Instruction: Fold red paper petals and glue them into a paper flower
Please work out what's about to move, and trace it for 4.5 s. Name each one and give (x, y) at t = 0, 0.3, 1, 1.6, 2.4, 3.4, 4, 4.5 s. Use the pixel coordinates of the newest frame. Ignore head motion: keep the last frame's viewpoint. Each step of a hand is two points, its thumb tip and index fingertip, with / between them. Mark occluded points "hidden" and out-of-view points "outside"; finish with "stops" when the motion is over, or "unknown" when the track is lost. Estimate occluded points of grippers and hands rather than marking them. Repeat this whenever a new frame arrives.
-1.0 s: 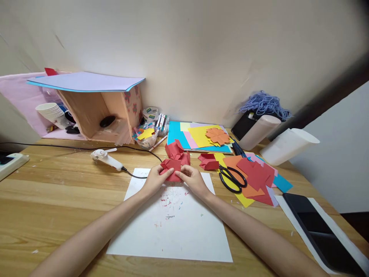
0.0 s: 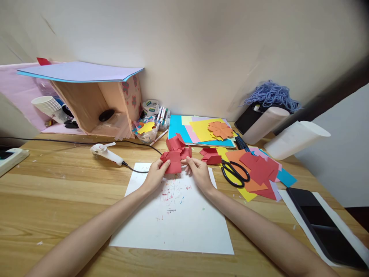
white hot glue gun: (106, 153) (106, 153) (106, 153) (106, 153) (106, 153) (105, 157) (122, 167) (122, 168)
folded red paper petal: (172, 162) (175, 164) (184, 155) (180, 157) (198, 136) stops
folded red paper petal: (175, 143) (175, 143) (175, 143) (175, 143) (176, 144) (97, 189) (104, 186) (105, 188)
left hand: (171, 161)/(173, 162) (173, 162)/(175, 161) (171, 160)/(170, 161) (169, 159)/(179, 166) (162, 160)/(167, 164) (92, 177)/(98, 182) (96, 179)/(98, 184) (98, 180)/(99, 185)
right hand: (188, 158)/(182, 163) (182, 164)/(182, 166) (192, 158)/(192, 157) (190, 161)/(187, 159) (182, 138)/(182, 139) (103, 166)/(107, 160) (120, 177)/(124, 182) (121, 177)/(121, 178)

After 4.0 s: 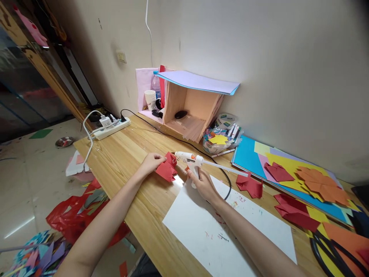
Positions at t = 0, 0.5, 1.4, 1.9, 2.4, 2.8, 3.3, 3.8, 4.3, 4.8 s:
white hot glue gun: (191, 162) (190, 163) (190, 163) (191, 162) (191, 162) (181, 147) stops
folded red paper petal: (168, 168) (169, 171) (167, 169) (166, 166) (165, 164) (170, 170) (177, 172) (188, 172) (184, 174) (182, 174)
left hand: (167, 160)/(166, 164) (169, 162)/(167, 166) (167, 159)/(166, 164) (166, 157)/(164, 162) (165, 155)/(164, 159) (172, 157)/(171, 162) (177, 161)/(178, 164) (182, 172)/(188, 174) (180, 173)/(186, 173) (179, 173)/(184, 173)
right hand: (190, 170)/(188, 175) (189, 171)/(185, 170) (190, 170)/(186, 171) (190, 169)/(187, 171) (191, 170)/(189, 174) (181, 153)/(181, 155) (191, 168)/(189, 164) (198, 168)/(193, 163) (197, 174)/(187, 166) (195, 174)/(185, 168)

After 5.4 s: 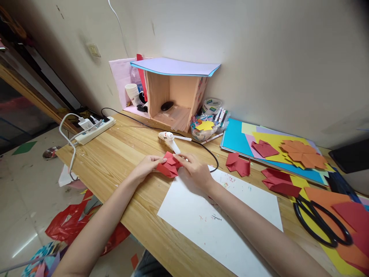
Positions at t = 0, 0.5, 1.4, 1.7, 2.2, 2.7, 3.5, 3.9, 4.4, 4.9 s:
left hand: (167, 160)/(171, 163) (173, 162)/(174, 165) (168, 157)/(171, 155) (171, 162)/(170, 155) (172, 164)/(171, 153) (173, 167)/(172, 157) (174, 167)/(174, 163) (168, 159)/(164, 160) (162, 154)/(171, 158) (162, 154)/(161, 158)
right hand: (183, 164)/(174, 157) (176, 166)/(179, 168) (176, 167)/(176, 169) (176, 165)/(175, 170) (178, 164)/(178, 170) (177, 165)/(175, 165) (177, 166)/(173, 162) (175, 167)/(175, 165) (181, 162)/(177, 163) unknown

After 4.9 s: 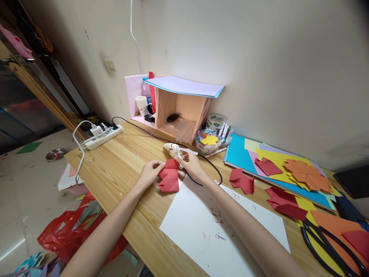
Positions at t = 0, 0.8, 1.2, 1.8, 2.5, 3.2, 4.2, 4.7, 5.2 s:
white hot glue gun: (179, 157) (184, 165) (185, 164) (184, 164) (185, 164) (182, 152) (171, 151) stops
folded red paper petal: (169, 176) (163, 175) (163, 176) (163, 175) (162, 174) (164, 175) (175, 181) stops
left hand: (168, 165)/(167, 168) (161, 164)/(160, 164) (162, 164)/(161, 165) (162, 164)/(161, 165) (160, 163)/(160, 163) (163, 163)/(162, 164) (171, 171)/(173, 168) (175, 174)/(176, 171) (177, 174)/(175, 164)

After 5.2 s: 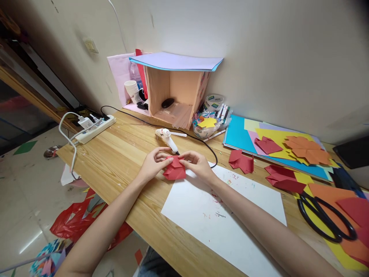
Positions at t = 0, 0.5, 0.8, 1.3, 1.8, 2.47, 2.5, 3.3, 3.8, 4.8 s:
folded red paper petal: (175, 168) (174, 168) (173, 168) (173, 166) (174, 164) (172, 162) (172, 162) (171, 164) (172, 166) (236, 135)
left hand: (174, 160)/(171, 151) (176, 165)/(173, 155) (177, 165)/(173, 155) (176, 166)/(173, 156) (177, 166)/(174, 153) (174, 163)/(172, 154) (174, 163)/(171, 154) (172, 157)/(168, 160) (171, 156)/(170, 157) (200, 161)/(199, 163)
right hand: (182, 161)/(179, 158) (181, 161)/(180, 156) (179, 163)/(182, 167) (179, 163)/(182, 166) (179, 165)/(177, 164) (180, 163)/(178, 165) (180, 163)/(178, 166) (179, 162)/(179, 166) (179, 163)/(179, 167) (244, 135)/(249, 140)

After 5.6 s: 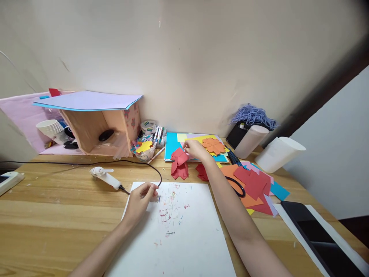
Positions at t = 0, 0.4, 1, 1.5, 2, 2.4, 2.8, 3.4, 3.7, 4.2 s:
white hot glue gun: (105, 177) (105, 177) (105, 177) (105, 177) (105, 177) (106, 180) (116, 172) (121, 186) stops
folded red paper petal: (179, 156) (179, 157) (181, 147) stops
folded red paper petal: (180, 171) (180, 171) (180, 171) (175, 172) (145, 190) (94, 216) (87, 214) (94, 216) stops
left hand: (155, 186)/(158, 190) (155, 187)/(157, 191) (155, 187)/(158, 191) (154, 186)/(156, 188) (137, 185)/(139, 183) (91, 201)/(99, 203) (86, 200)/(92, 200) (89, 198)/(94, 200) stops
right hand: (186, 150)/(184, 150) (184, 149)/(182, 149) (188, 147)/(185, 146) (175, 162)/(171, 164) (142, 174)/(145, 177) (115, 192)/(117, 185) (115, 184)/(116, 185) (119, 196)/(118, 200) (119, 196)/(121, 202) (119, 197)/(125, 203)

